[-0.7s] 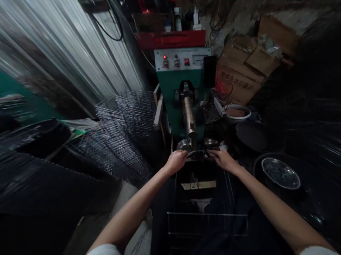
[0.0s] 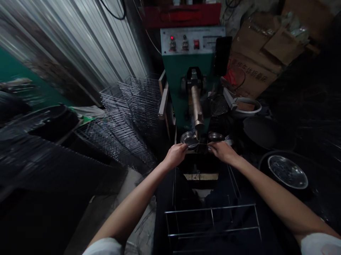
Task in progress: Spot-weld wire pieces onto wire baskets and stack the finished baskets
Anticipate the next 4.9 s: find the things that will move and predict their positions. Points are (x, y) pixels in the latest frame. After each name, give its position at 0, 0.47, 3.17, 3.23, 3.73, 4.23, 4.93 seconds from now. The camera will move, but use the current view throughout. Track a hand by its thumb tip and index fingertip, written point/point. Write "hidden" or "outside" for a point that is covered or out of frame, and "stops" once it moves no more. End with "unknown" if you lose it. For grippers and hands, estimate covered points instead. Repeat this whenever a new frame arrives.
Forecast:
wire basket: (212, 216) (215, 208) hidden hidden hidden (193, 170) (186, 162)
right hand: (209, 147)/(207, 148) (209, 143)/(208, 145) (277, 170)/(280, 170) (278, 170)/(280, 170) (278, 168)/(283, 169) (278, 158)/(271, 155) (213, 154)/(205, 151)

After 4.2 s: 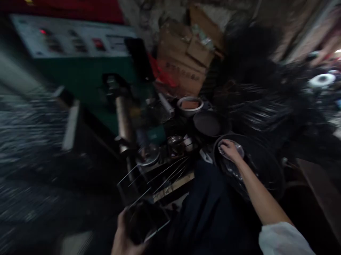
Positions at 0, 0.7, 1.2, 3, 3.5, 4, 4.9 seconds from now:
wire basket: (147, 202) (133, 198) (127, 196) (122, 197) (83, 212) (89, 205) (69, 204)
left hand: (153, 225)/(140, 198) (134, 230)/(120, 203) (127, 229)/(111, 201) (119, 224)/(104, 203) outside/(46, 224) outside/(7, 230) outside
right hand: (222, 146)/(217, 144) (166, 169)/(154, 172) (154, 169)/(146, 171) unknown

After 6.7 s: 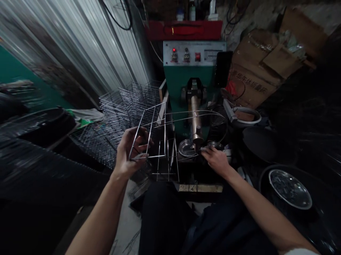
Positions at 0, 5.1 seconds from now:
left hand: (148, 153)/(144, 132) (192, 209)/(185, 185)
right hand: (208, 155)/(201, 154) (290, 168)/(286, 175)

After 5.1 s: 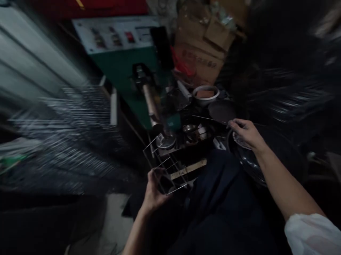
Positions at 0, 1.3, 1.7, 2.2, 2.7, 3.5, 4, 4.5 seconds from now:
wire basket: (166, 165) (162, 160) (162, 153) (162, 148) (162, 147) (158, 146) (161, 150) (165, 154)
curved wire piece: (213, 120) hidden (175, 142) (175, 139) (175, 139) (173, 135) (176, 138) (180, 141)
curved wire piece: hidden hidden hidden hidden hidden hidden (265, 164) (219, 112)
left hand: (172, 188)/(160, 172) (164, 179)/(154, 159) (164, 173)/(152, 152) (165, 166)/(154, 148) (163, 164)/(155, 147) (166, 162)/(155, 146) unknown

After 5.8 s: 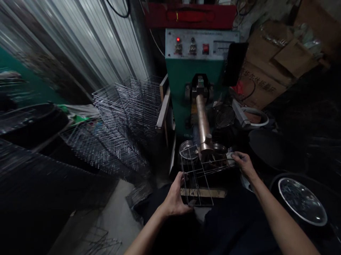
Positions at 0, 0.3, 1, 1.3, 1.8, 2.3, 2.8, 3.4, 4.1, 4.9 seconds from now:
wire basket: hidden (196, 177) (194, 194) (195, 207) (191, 198) (196, 185) (197, 180) (198, 175) (195, 173) (195, 166)
curved wire piece: (213, 163) (213, 162) (217, 172) hidden hidden hidden hidden hidden hidden hidden
curved wire piece: (212, 170) (212, 168) (216, 181) hidden hidden hidden hidden hidden hidden hidden
right hand: (231, 155)/(237, 162) (231, 154)/(237, 161) (240, 174)/(240, 177) (234, 195)/(230, 185) (234, 184)/(230, 181) (224, 163)/(227, 166) (223, 158)/(226, 161) (226, 158)/(230, 158) (215, 159)/(221, 162) (215, 153)/(221, 156)

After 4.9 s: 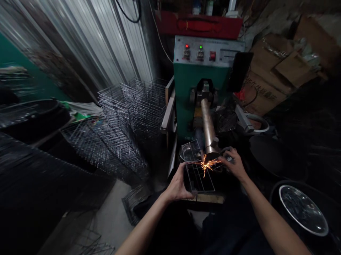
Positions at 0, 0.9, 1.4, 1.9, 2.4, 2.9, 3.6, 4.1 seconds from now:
wire basket: (198, 168) outside outside outside outside outside outside outside
left hand: (195, 192)/(190, 162) outside (194, 169)/(196, 164) (193, 171)/(193, 173) (194, 169)/(192, 175) (194, 166)/(193, 171) (193, 166)/(194, 170) (193, 166)/(195, 169)
right hand: (219, 156)/(224, 160) (245, 187)/(237, 180) (221, 172)/(215, 166) (217, 173)/(215, 175) (218, 170)/(216, 173) stops

